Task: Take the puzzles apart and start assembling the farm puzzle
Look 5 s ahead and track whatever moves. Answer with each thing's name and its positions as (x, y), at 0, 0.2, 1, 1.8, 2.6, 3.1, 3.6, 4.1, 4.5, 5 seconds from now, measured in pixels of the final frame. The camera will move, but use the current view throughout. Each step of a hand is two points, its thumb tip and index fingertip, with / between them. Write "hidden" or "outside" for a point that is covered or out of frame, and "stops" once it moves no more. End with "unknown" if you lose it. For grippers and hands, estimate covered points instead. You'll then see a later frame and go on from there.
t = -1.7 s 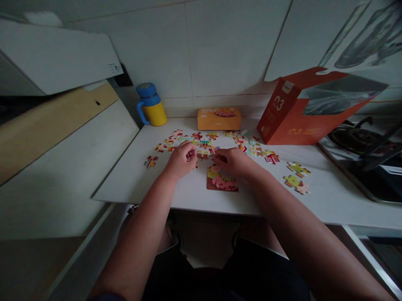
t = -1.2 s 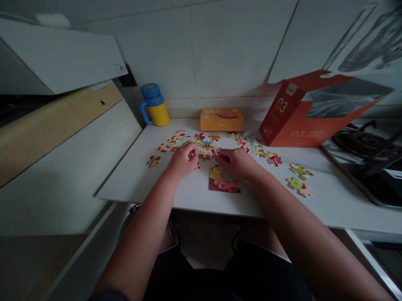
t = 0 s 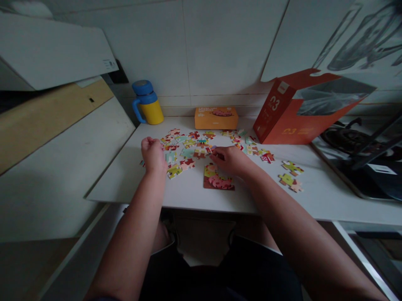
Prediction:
left hand: (160, 141)/(152, 141) (160, 142)/(152, 141) (162, 142)/(155, 142) (164, 142)/(158, 142) (165, 143)/(161, 141) stops

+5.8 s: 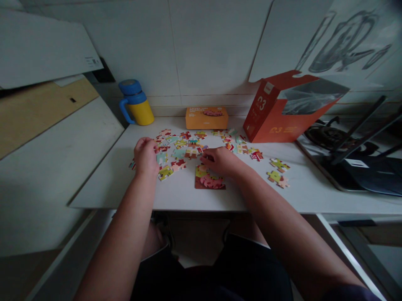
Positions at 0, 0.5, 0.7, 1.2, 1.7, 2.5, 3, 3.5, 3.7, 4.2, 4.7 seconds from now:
right hand: (203, 159)/(206, 163) (203, 159)/(206, 163) (203, 159)/(206, 163) (203, 159)/(206, 162) (203, 159)/(206, 163) (242, 150)/(246, 150) (234, 153)/(240, 152) (234, 149)/(238, 144) (216, 151)/(217, 148) (219, 159)/(223, 157) (217, 167)/(223, 157)

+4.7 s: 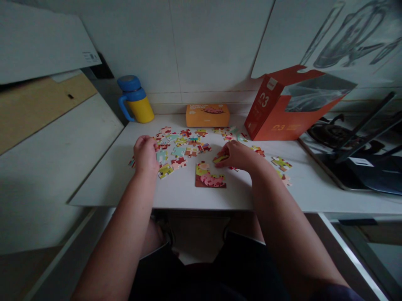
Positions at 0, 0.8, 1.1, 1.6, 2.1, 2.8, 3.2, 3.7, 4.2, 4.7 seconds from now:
brown and green puzzle piece: (220, 159) (233, 181) (234, 179) (233, 181) hidden hidden hidden hidden hidden hidden
left hand: (155, 141)/(151, 141) (155, 142)/(150, 140) (156, 142)/(151, 140) (157, 142)/(151, 140) (159, 140)/(155, 140) (161, 179)/(162, 182) (162, 181)/(164, 183) (165, 184)/(168, 187) (170, 187)/(173, 190) (170, 183)/(171, 186)
right hand: (217, 165)/(223, 155) (229, 176)/(231, 172) (231, 177)/(235, 171) (231, 178)/(236, 173) (217, 188)/(217, 178) (206, 199)/(206, 191) (208, 198)/(207, 192) (210, 193)/(209, 190) (209, 189)/(208, 184) (208, 190)/(209, 185)

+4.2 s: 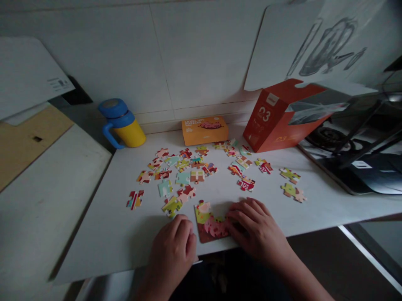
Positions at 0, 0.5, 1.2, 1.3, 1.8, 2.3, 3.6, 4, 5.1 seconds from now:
red puzzle piece with purple patch: (210, 170) (210, 170) (210, 170) (210, 170) (210, 170) (210, 168) (203, 192) (203, 194) (203, 197)
left hand: (185, 231)/(191, 236) (185, 225)/(188, 230) (179, 228)/(183, 232) (180, 228)/(183, 233) (179, 225)/(182, 229) (180, 228)/(183, 230) (218, 248)/(210, 230) (215, 244)/(210, 230) (211, 243)/(210, 230)
right hand: (230, 223)/(227, 218) (230, 225)/(228, 218) (232, 228)/(229, 219) (232, 228)/(229, 219) (235, 228)/(230, 220) (213, 173)/(206, 162) (203, 199)/(199, 193) (203, 201)/(197, 194) (210, 180)/(209, 180)

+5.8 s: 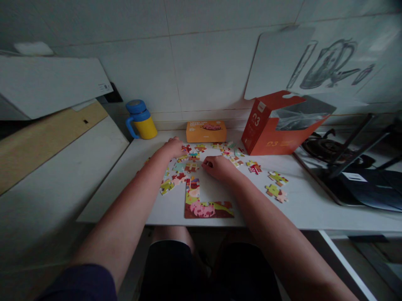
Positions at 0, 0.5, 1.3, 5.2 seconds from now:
red patterned puzzle piece: hidden (187, 142) (202, 175) (206, 182)
left hand: (187, 153)/(183, 149) (188, 145)/(182, 143) (197, 166)/(195, 168) unknown
right hand: (204, 165)/(204, 167) (205, 161)/(204, 162) (205, 176)/(202, 174) (207, 153)/(211, 161)

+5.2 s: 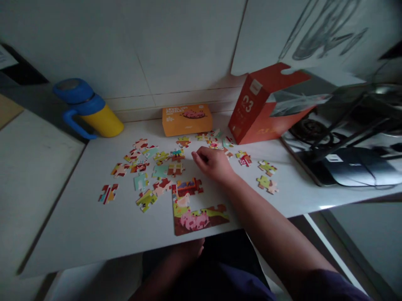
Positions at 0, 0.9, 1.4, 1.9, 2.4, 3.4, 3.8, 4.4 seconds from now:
red puzzle piece with blue and white stripe: (108, 193) (108, 193) (108, 193) (108, 193) (108, 193) (179, 155) (185, 164) (186, 175)
right hand: (193, 155)/(198, 162) (213, 209)/(216, 210) (213, 209)/(217, 208) (213, 210)/(217, 207) (214, 209)/(217, 209) (189, 158)/(188, 159) (186, 166)/(188, 165) (193, 173)/(193, 170)

